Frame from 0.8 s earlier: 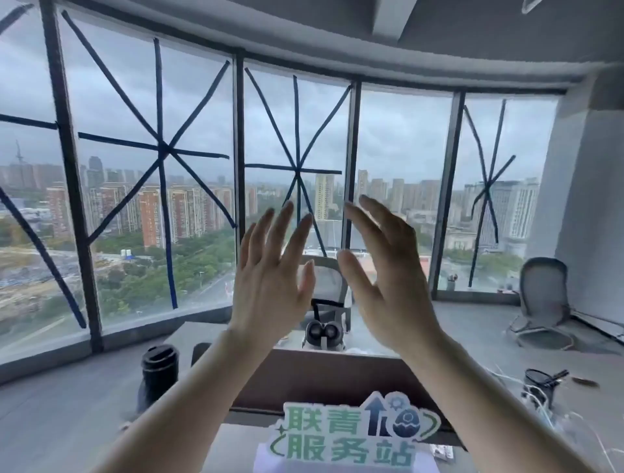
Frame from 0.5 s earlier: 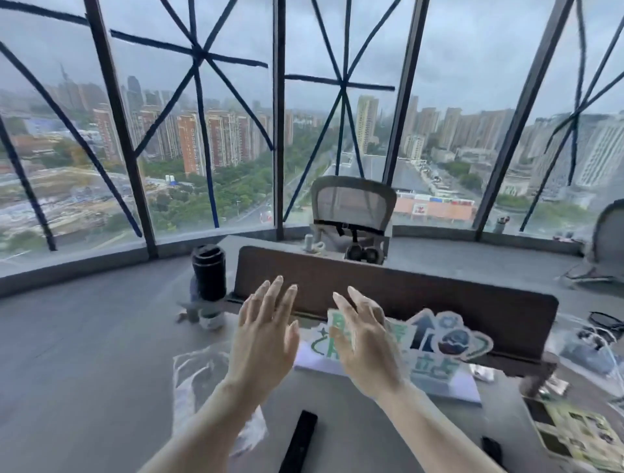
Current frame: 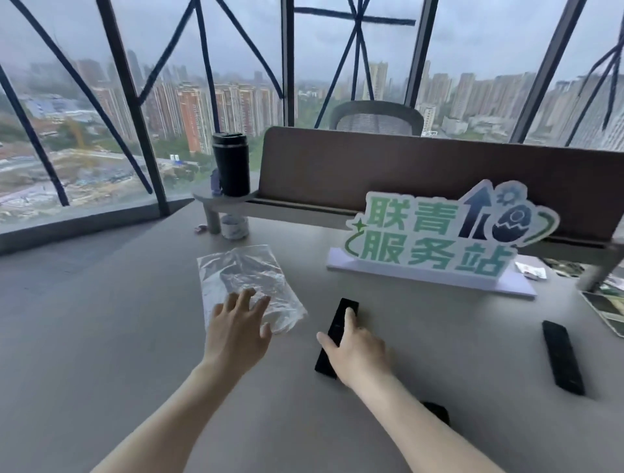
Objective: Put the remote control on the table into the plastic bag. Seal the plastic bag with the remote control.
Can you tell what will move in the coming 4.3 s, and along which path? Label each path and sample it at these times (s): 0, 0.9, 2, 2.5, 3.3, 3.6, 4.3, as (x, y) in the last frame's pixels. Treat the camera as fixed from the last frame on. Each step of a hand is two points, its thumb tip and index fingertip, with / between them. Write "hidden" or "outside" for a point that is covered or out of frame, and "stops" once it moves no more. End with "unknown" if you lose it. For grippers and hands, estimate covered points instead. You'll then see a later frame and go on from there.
clear plastic zip bag: (249, 285) (285, 323) (363, 342) (368, 346) (364, 345) (364, 347) (379, 354)
black remote control: (337, 336) (329, 369) outside outside outside hidden hidden
wide black remote control: (436, 413) (436, 413) (462, 382) (440, 391) (440, 391) hidden hidden
slim black remote control: (563, 357) (563, 357) (563, 357) (549, 345) (476, 346) (392, 353) hidden
left hand: (264, 336)/(264, 308) (326, 314)/(329, 320) (456, 315)/(458, 313) (437, 335)/(435, 343) (406, 326)/(407, 335) (414, 338)/(415, 354) (349, 377)/(367, 361)
right hand: (323, 330)/(353, 304) (340, 356)/(335, 347) (464, 401)/(451, 394) (584, 376)/(583, 381) (568, 397)/(575, 413) (440, 389)/(424, 389) (479, 365)/(464, 369)

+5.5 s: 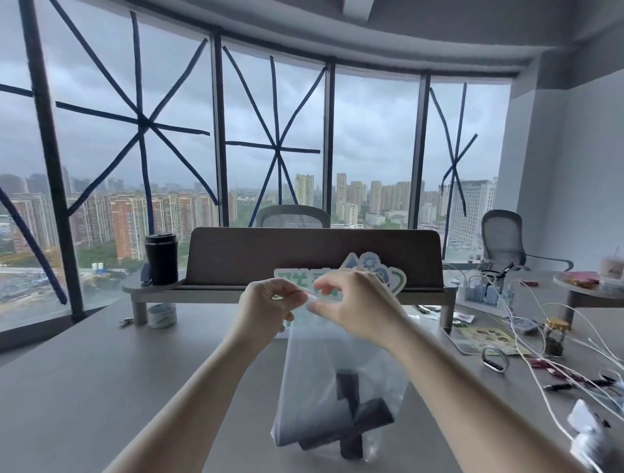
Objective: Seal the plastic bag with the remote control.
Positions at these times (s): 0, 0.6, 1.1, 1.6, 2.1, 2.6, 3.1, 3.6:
clear plastic zip bag: (336, 380) (334, 379) (335, 378) (305, 369) (281, 360) (244, 358) (198, 296) (182, 365)
black remote control: (349, 412) (344, 415) (341, 415) (313, 410) (284, 399) (238, 384) (193, 303) hidden
wide black remote control: (359, 420) (358, 421) (355, 422) (323, 414) (294, 403) (256, 396) (213, 312) hidden
slim black remote control: (312, 425) (307, 426) (304, 422) (277, 414) (250, 405) (214, 400) (182, 314) hidden
left hand: (304, 296)/(305, 300) (316, 290)/(316, 295) (312, 290)/(309, 297) (278, 280)/(280, 286) (239, 277)/(238, 284) (200, 282)/(201, 285) (151, 274)/(153, 272) (123, 386)/(131, 391)
right hand: (305, 299)/(313, 289) (320, 289)/(321, 294) (316, 290)/(321, 299) (338, 296)/(341, 306) (339, 299)/(339, 308) (296, 285)/(312, 296) (230, 269)/(238, 277) (220, 370)/(225, 375)

